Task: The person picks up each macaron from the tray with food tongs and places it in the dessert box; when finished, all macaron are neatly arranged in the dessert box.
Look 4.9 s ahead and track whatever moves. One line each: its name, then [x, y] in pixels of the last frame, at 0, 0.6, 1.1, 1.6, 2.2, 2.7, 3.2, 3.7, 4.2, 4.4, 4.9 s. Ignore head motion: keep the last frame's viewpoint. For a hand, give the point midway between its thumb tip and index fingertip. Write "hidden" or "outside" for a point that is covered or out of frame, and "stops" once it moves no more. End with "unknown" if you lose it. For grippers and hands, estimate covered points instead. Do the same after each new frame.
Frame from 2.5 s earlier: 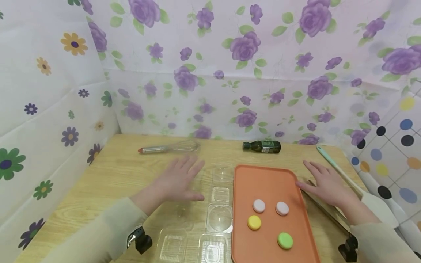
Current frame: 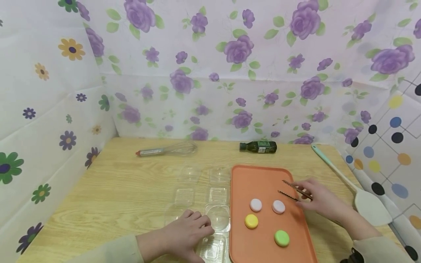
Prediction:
metal food tongs: [326, 210] [326, 223] [326, 234] [326, 236] [313, 232] [286, 230] [269, 234] [257, 239] [258, 241] [257, 241] [261, 242]
green macaron: [282, 238] [282, 238] [282, 238] [282, 237] [268, 232] [244, 232] [229, 239] [217, 245] [215, 247] stops
right hand: [288, 192] [284, 214] [285, 232] [284, 236] [270, 232] [248, 230] [233, 236] [223, 241] [222, 244] [222, 244] [225, 242]

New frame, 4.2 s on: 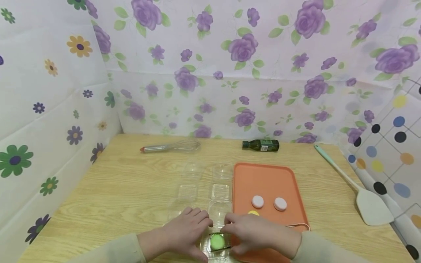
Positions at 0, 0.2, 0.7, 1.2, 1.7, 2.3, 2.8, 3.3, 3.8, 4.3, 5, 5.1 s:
metal food tongs: [260, 235] [259, 236] [263, 235] [288, 227] [303, 218] [301, 221] [294, 211] [283, 198] [264, 190] [260, 188] stops
yellow macaron: [253, 213] [253, 213] [253, 213] [253, 213] [253, 213] [254, 217] [248, 204] [240, 190] [225, 185] [222, 188] stops
left hand: [208, 240] [208, 240] [209, 237] [212, 198] [214, 181] stops
right hand: [224, 239] [224, 239] [227, 237] [249, 223] [263, 213] [262, 218] [257, 205] [247, 192] [233, 187] stops

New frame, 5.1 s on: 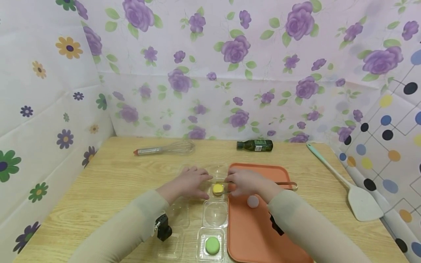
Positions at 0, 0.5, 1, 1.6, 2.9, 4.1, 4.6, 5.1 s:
metal food tongs: [256, 187] [271, 190] [290, 197] [297, 204] [268, 191] [232, 186] [219, 188] [219, 188]
pale pink macaron: [253, 202] [253, 202] [253, 202] [253, 201] [226, 185] [194, 184] [183, 189] [184, 191]
left hand: [209, 185] [197, 180] [179, 185] stops
right hand: [225, 187] [236, 187] [253, 194] [262, 200] [236, 186] [203, 184] [193, 188] [192, 189]

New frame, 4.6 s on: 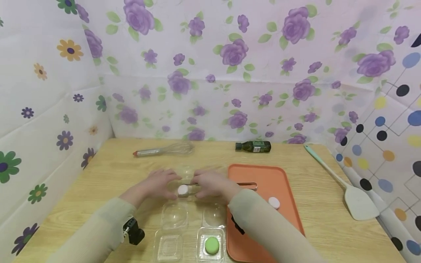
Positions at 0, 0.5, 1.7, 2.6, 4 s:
metal food tongs: [218, 188] [218, 188] [249, 186] [292, 197] [320, 211]
left hand: [179, 186] [179, 186] [177, 184] [174, 209] [173, 241]
right hand: [193, 189] [191, 190] [219, 183] [256, 190] [279, 204]

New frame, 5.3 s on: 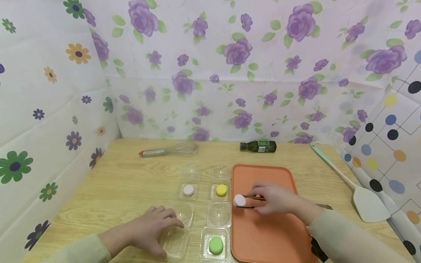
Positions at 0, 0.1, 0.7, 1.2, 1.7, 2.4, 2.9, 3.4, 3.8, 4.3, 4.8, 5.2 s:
metal food tongs: [284, 205] [280, 205] [253, 210] [230, 218] [219, 226] [218, 227] [223, 227] [266, 218] [299, 212] [326, 209] [335, 215] [337, 216]
pale pink macaron: [239, 200] [236, 202] [211, 213] [189, 230] [178, 240] stops
left hand: [174, 239] [174, 239] [173, 237] [173, 237] [173, 237] [174, 237] [174, 237] [175, 233] [181, 220] [186, 210] [190, 206] [193, 206]
right hand: [247, 202] [243, 203] [221, 212] [200, 225] [189, 235] [188, 236] [194, 232] [230, 209] [263, 196] [292, 185] [303, 186] [306, 188]

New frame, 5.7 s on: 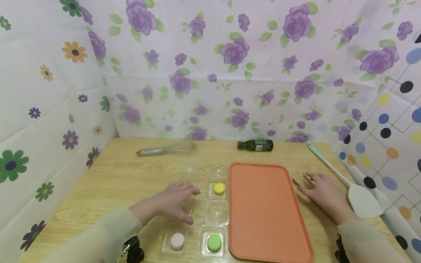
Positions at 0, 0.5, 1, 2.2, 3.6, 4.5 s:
left hand: [195, 205] [201, 208] [204, 208] [206, 197] [207, 202] [207, 228]
right hand: [296, 179] [243, 198] [224, 209] [221, 193] [218, 199] [219, 227]

